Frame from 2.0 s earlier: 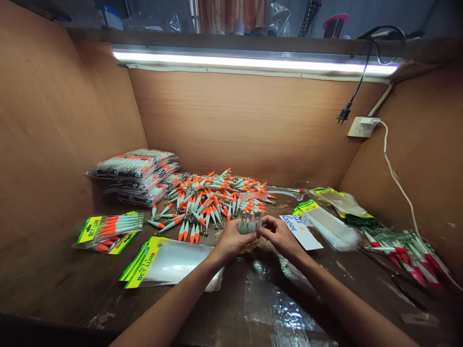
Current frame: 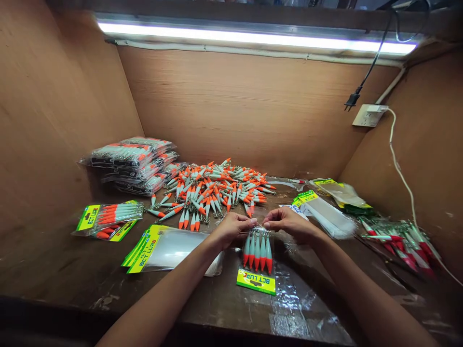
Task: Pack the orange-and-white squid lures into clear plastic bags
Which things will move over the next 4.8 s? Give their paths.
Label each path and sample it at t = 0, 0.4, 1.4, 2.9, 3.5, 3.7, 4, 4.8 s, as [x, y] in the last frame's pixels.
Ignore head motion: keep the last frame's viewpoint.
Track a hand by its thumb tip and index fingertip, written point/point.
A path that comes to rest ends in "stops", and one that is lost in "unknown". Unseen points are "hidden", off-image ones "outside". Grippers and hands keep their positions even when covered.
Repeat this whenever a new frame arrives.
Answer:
clear lure bag with yellow-green header: [257, 257] [259, 256] [258, 270] [264, 267] [264, 273] [264, 272] [264, 274] [218, 263]
folded white card with blue lettering: [291, 210] [291, 210] [291, 210] [291, 210] [291, 210] [291, 210] [297, 211] [295, 236]
left hand: [260, 222]/[259, 227] [261, 222]/[260, 220] [258, 229]/[261, 234] [262, 234]/[260, 235] [263, 256]/[269, 243] [258, 279]/[267, 243] [267, 254]/[263, 238] [208, 251]/[197, 225]
right hand: [265, 225]/[265, 228] [266, 222]/[265, 226] [259, 225]/[254, 225] [268, 234]/[265, 234] [285, 254]/[268, 245] [295, 269]/[276, 260] [300, 238]/[294, 217] [303, 234]/[295, 223]

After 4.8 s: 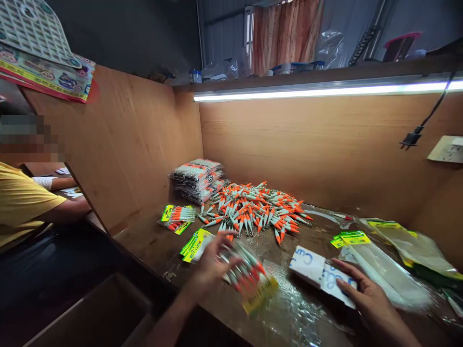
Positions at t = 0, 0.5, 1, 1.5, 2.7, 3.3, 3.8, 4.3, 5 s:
clear lure bag with yellow-green header: [246, 273] [172, 217] [160, 212] stops
folded white card with blue lettering: [323, 274] [303, 289] [262, 260] [299, 274] [284, 265] [287, 267] [286, 269] [283, 267] [276, 235]
orange-and-white squid lure: hidden hidden hidden [336, 287] [289, 276] [292, 279] [290, 281] [286, 263] [281, 243]
orange-and-white squid lure: hidden hidden hidden hidden hidden hidden hidden [258, 186] [303, 225]
left hand: [240, 260]/[234, 236] [182, 227]/[177, 211] [216, 232]/[221, 220] [287, 288]/[297, 255] [273, 283]/[281, 246] [274, 283]/[283, 248] [274, 284]/[283, 250] [275, 278]/[283, 249] [262, 248]/[267, 219]
right hand: [337, 277]/[331, 262] [281, 251]/[274, 243] [234, 214]/[236, 216] [346, 295]/[346, 300] [278, 215]/[277, 217] unknown

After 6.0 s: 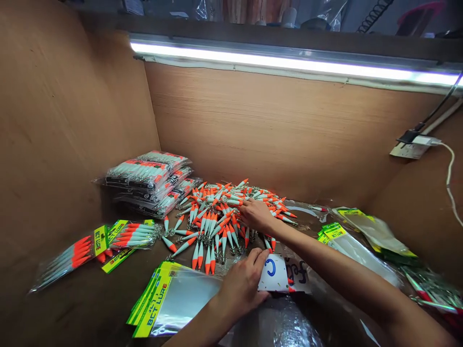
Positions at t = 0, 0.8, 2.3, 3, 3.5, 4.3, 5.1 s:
folded white card with blue lettering: [279, 274] [276, 255] [285, 269] [282, 272] [288, 282] [309, 327] [300, 286]
orange-and-white squid lure: [291, 289] [284, 267] [295, 283] [298, 288] [303, 301] outside [308, 306]
orange-and-white squid lure: [290, 281] [283, 259] [294, 276] [296, 284] [303, 293] [320, 342] [308, 299]
orange-and-white squid lure: [235, 202] [295, 242] [292, 267] [295, 275] [303, 285] [319, 328] [308, 290]
orange-and-white squid lure: hidden hidden [308, 257] [296, 265] [299, 272] [320, 316] [308, 283]
orange-and-white squid lure: hidden hidden hidden hidden hidden [254, 242] [307, 273]
left hand: [265, 295]/[271, 252] [262, 273]/[263, 238] [269, 290]/[273, 250] [271, 295]/[275, 254] [274, 303]/[280, 260] outside/[300, 292] [274, 297]/[289, 263]
right hand: [242, 214]/[244, 215] [312, 247]/[305, 240] [322, 259]/[315, 257] [295, 256]/[291, 253] [298, 269]/[294, 266] [261, 243]/[258, 241] [315, 277]/[311, 276]

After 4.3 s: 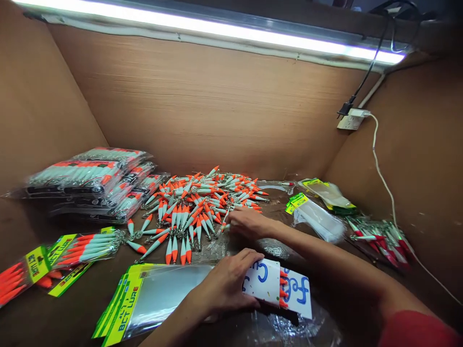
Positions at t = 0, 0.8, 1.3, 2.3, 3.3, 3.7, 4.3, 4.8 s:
folded white card with blue lettering: [273, 285] [266, 255] [261, 262] [275, 272] [275, 272] [269, 278] [306, 273] [280, 284]
clear lure bag with yellow-green header: [159, 299] [159, 299] [159, 299] [172, 297] [204, 280] [219, 279] [223, 273] [228, 279]
orange-and-white squid lure: [283, 305] [275, 269] hidden hidden hidden hidden hidden hidden
orange-and-white squid lure: [283, 294] [275, 263] hidden hidden hidden hidden hidden hidden
orange-and-white squid lure: [283, 283] [274, 256] hidden hidden hidden hidden hidden hidden
orange-and-white squid lure: [283, 274] [274, 250] hidden hidden hidden hidden hidden hidden
orange-and-white squid lure: [226, 227] [274, 242] hidden hidden hidden hidden hidden hidden
left hand: [256, 308]/[267, 260] [247, 270]/[258, 238] [253, 283]/[258, 246] [205, 270]/[203, 265] [221, 271]/[219, 274] [228, 248]/[224, 258] [230, 253]/[233, 255] [246, 268]/[251, 262]
right hand: [233, 227]/[230, 225] [280, 244]/[278, 244] [270, 252]/[271, 255] [310, 218]/[306, 211] [243, 272]/[238, 263] [268, 264]/[262, 243] [309, 288]/[308, 262] [302, 309]/[278, 262]

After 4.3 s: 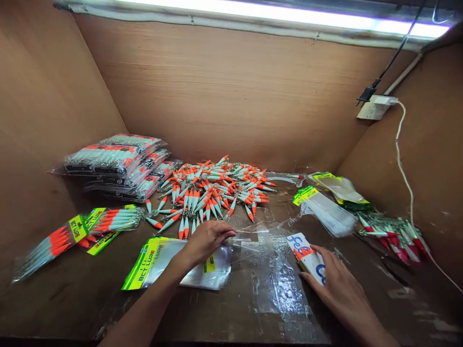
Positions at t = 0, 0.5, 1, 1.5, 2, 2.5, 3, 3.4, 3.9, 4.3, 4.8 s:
folded white card with blue lettering: [307, 258] [281, 265] [289, 268] [284, 269] [283, 272] [277, 273] [279, 269] [278, 269] [245, 212] [243, 222] [241, 221]
clear lure bag with yellow-green header: [228, 251] [233, 257] [236, 262] [234, 261] [233, 262] [233, 260] [237, 262] [230, 263] [255, 256] [268, 267] [263, 265]
left hand: [235, 233]/[237, 235] [249, 248]/[254, 243] [260, 294]/[261, 254] [268, 280]/[268, 258] [266, 273]/[269, 249] [285, 305]/[275, 262] [268, 301]/[263, 251] [282, 296]/[277, 249] [227, 218]/[257, 192] [235, 221]/[251, 207] [236, 217]/[254, 206]
right hand: [309, 271]/[310, 249] [300, 287]/[280, 244] [306, 290]/[287, 245] [292, 289]/[282, 243] [294, 293]/[283, 249] [288, 290]/[275, 256] [287, 293]/[278, 263] [280, 296]/[270, 251] [287, 257]/[284, 218] [271, 252]/[273, 258] [267, 212]/[264, 190]

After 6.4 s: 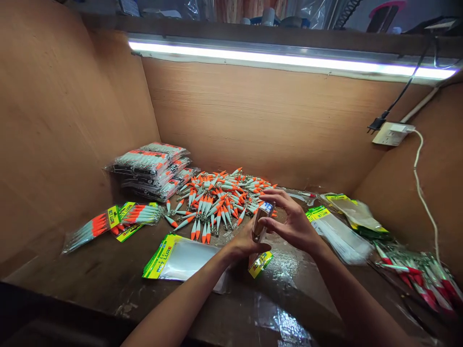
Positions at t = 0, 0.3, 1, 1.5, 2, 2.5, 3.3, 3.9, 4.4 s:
folded white card with blue lettering: [262, 221] [299, 207] [318, 224] stops
clear lure bag with yellow-green header: [259, 253] [258, 250] [268, 245] [269, 260] [266, 260] [265, 263] [262, 261] [265, 257] [263, 262]
left hand: [274, 250]/[271, 221] [268, 247]/[267, 210] [273, 237]/[274, 229] [282, 253]/[276, 238] [282, 254]/[277, 235] [281, 253]/[276, 246] [277, 251]/[273, 244] [278, 248]/[275, 244] [280, 254]/[274, 235]
right hand: [262, 218]/[260, 198] [301, 199]/[301, 189] [270, 239]/[269, 245] [289, 234]/[281, 225] [287, 239]/[286, 238] [286, 242]/[285, 244] [281, 248]/[279, 252] [287, 241]/[278, 230] [287, 241]/[281, 239]

